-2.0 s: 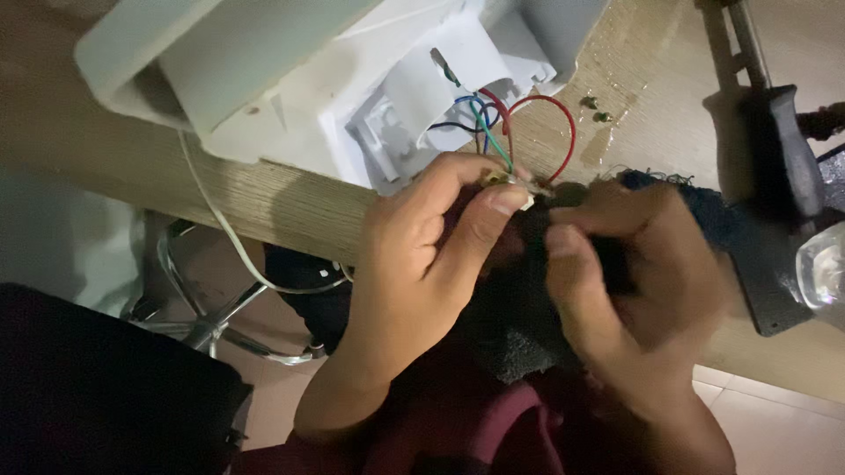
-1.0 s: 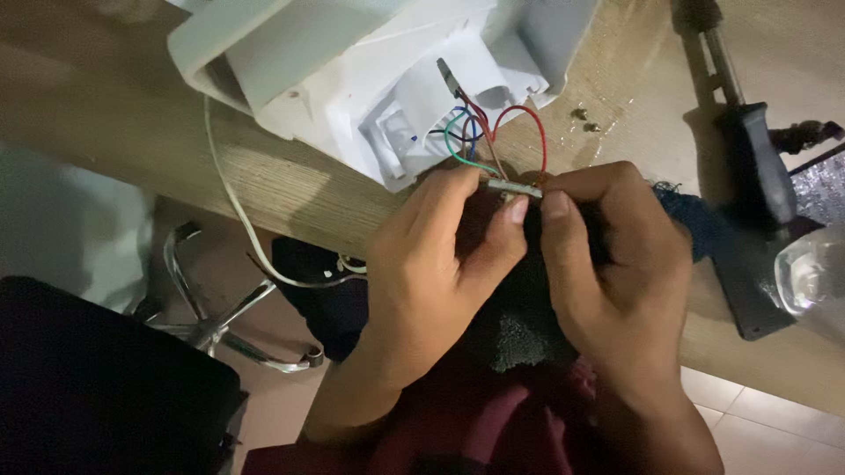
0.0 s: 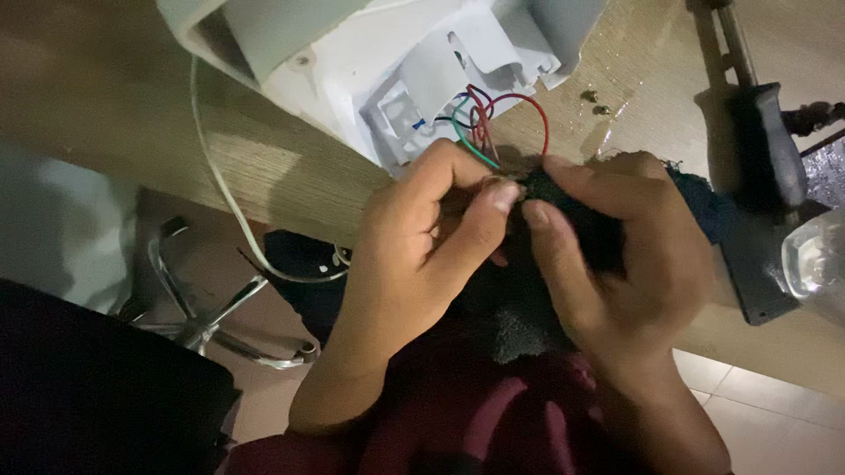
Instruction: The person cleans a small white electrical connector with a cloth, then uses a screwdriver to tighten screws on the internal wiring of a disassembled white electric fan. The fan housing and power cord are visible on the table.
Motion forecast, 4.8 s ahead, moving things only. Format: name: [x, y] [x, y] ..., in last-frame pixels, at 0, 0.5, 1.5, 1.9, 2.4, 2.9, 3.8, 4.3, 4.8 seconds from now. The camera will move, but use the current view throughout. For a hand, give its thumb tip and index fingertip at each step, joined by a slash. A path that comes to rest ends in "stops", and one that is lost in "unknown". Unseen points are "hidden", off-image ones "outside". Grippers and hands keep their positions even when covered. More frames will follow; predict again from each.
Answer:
small white wired switch connector: [508, 181] [517, 176] [533, 162] [530, 165] [537, 178] [534, 179] [529, 173] stops
dark grey and blue cloth: [548, 257] [541, 251] [560, 245] [564, 255] [568, 261] [562, 263] [555, 252] [563, 249] [558, 256]
left hand: [510, 198]/[496, 206] [512, 189]/[504, 198] [517, 180]/[504, 190] [517, 181]/[507, 191] [526, 196]/[516, 195] [526, 191]/[515, 190] [518, 183]/[501, 195] [525, 180]/[503, 192] [506, 179]/[495, 199]
right hand: [537, 206]/[576, 175] [547, 194]/[588, 180] [548, 189]/[581, 173] [563, 198]/[594, 195] [579, 190]/[608, 190] [574, 186]/[598, 192] [530, 206]/[560, 201] [542, 201]/[576, 198] [588, 220]/[640, 197]

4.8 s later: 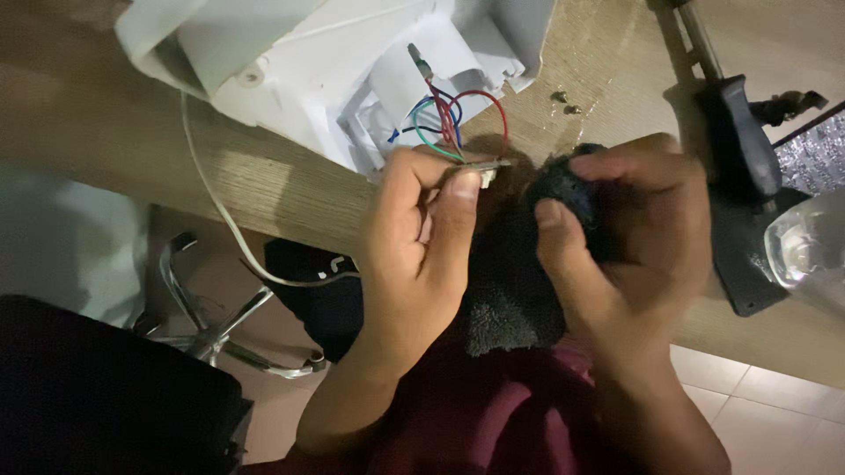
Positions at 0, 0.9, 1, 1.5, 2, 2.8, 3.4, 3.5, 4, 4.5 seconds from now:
right hand: [552, 213]/[597, 185] [588, 214]/[586, 173] [579, 214]/[597, 170] [498, 187]/[521, 173] [502, 190]/[523, 175] [496, 198]/[510, 185] [493, 204]/[519, 195] [503, 195]/[530, 187] [502, 181]/[518, 151] [545, 197]/[558, 158]

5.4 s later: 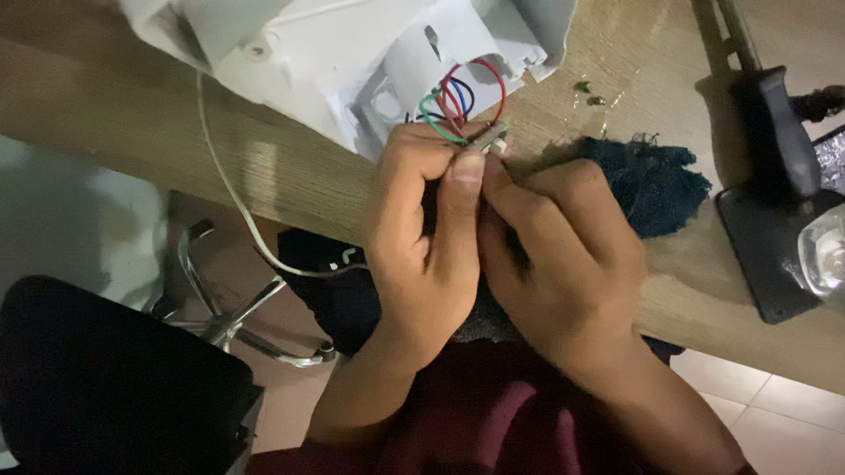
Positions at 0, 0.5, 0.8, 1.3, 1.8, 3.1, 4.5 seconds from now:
dark grey and blue cloth: [548, 224] [548, 228] [545, 231] [550, 223] [548, 229] [528, 218] [528, 215]
left hand: [473, 164]/[467, 181] [478, 163]/[473, 171] [477, 162]/[475, 181] [473, 166]/[471, 180] [480, 161]/[474, 175] [471, 161]/[463, 165] [461, 168]/[458, 160]
right hand: [482, 201]/[492, 173] [496, 178]/[525, 164] [489, 194]/[511, 177] [491, 178]/[518, 168] [487, 186]/[508, 171] [562, 161]/[590, 163] [503, 164]/[525, 158]

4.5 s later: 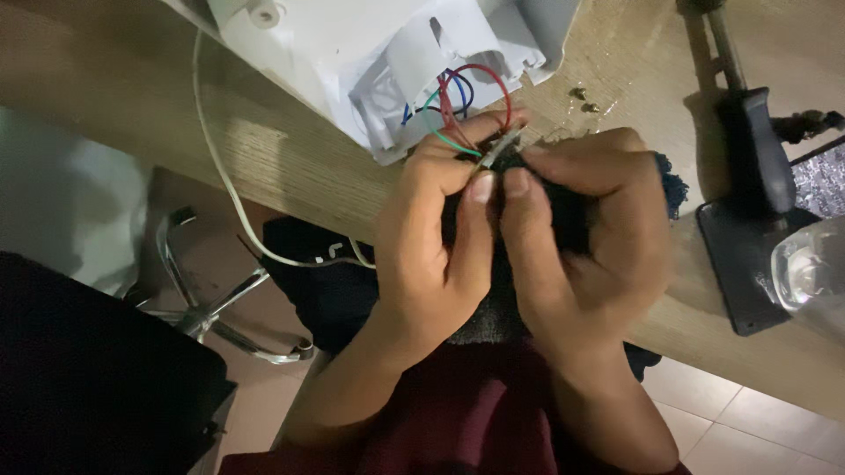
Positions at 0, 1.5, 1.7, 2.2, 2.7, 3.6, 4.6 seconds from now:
small white wired switch connector: [499, 148] [498, 159] [506, 172] [498, 174] [568, 115] stops
dark grey and blue cloth: [541, 231] [625, 305] [592, 276] [546, 292] [542, 284] [493, 262] [509, 262]
left hand: [480, 175]/[478, 166] [470, 189]/[461, 191] [489, 192]/[467, 192] [488, 195]/[457, 152] [525, 209]/[489, 177] [423, 242]/[422, 180] [484, 223]/[452, 206]
right hand: [522, 175]/[546, 172] [692, 310]/[731, 289] [663, 260]/[673, 226] [536, 309]/[576, 239] [606, 262]/[612, 231] [603, 308]/[640, 256] [575, 253]/[570, 234]

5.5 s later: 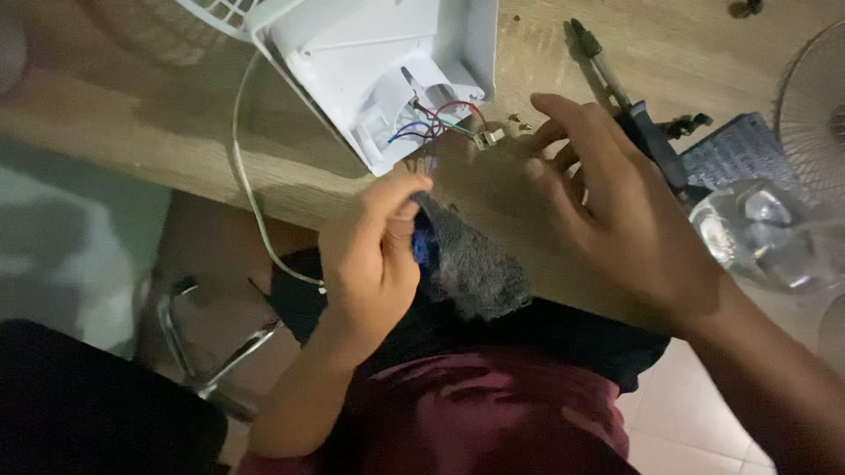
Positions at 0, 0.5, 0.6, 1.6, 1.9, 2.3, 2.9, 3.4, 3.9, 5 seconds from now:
small white wired switch connector: [488, 137] [472, 153] [472, 166] [462, 180] [460, 182] [453, 183] [448, 182] [457, 174] [443, 185] [453, 184]
dark grey and blue cloth: [465, 264] [466, 242] [466, 234] [457, 236] [460, 246] [456, 239] [460, 244] [449, 231] [455, 247] [446, 239]
left hand: [418, 202]/[418, 182] [454, 221]/[443, 203] [457, 201]/[450, 186] [459, 206]/[449, 174] [463, 214]/[443, 178] [455, 202]/[443, 172] [449, 201]/[431, 176] [451, 196]/[441, 166] [449, 210]/[435, 180] [449, 210]/[442, 179]
right hand: [538, 175]/[543, 109] [497, 156]/[475, 163] [495, 163]/[474, 169] [485, 198]/[476, 169] [480, 201]/[468, 174] [477, 203]/[474, 173] [473, 206]/[472, 173] [484, 192]/[476, 173] [468, 212]/[464, 185] [477, 202]/[471, 175]

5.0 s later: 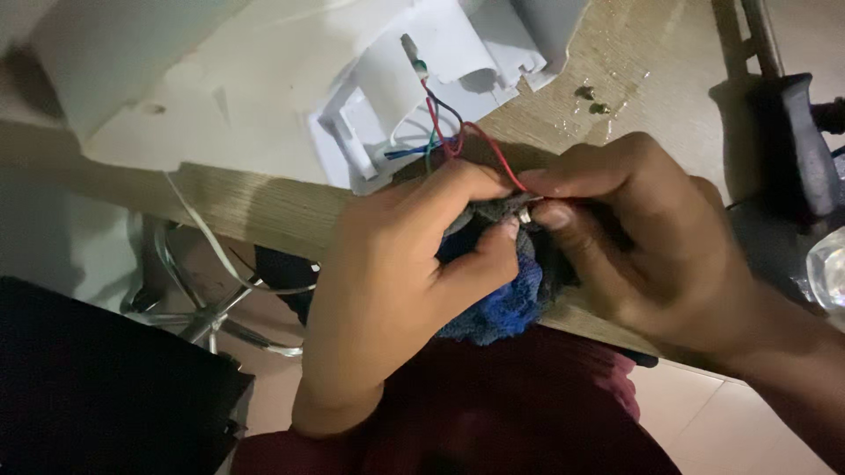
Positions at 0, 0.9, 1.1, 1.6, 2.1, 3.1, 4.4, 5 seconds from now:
small white wired switch connector: [523, 208] [523, 188] [515, 195] [507, 206] [507, 208] [499, 190] hidden [501, 192]
dark grey and blue cloth: [499, 277] [499, 276] [500, 276] [509, 277] [494, 276] [516, 284] [508, 273] [509, 278]
left hand: [508, 235]/[504, 189] [503, 228]/[505, 174] [510, 213]/[499, 183] [504, 218]/[493, 185] [511, 234]/[487, 191] [497, 252]/[511, 228] [481, 226]/[487, 179] [492, 227]/[496, 154]
right hand: [544, 216]/[543, 179] [562, 185]/[545, 158] [539, 201]/[527, 175] [536, 221]/[528, 184] [540, 238]/[547, 215] [538, 207]/[560, 171] [541, 223]/[542, 203] [545, 214]/[556, 191]

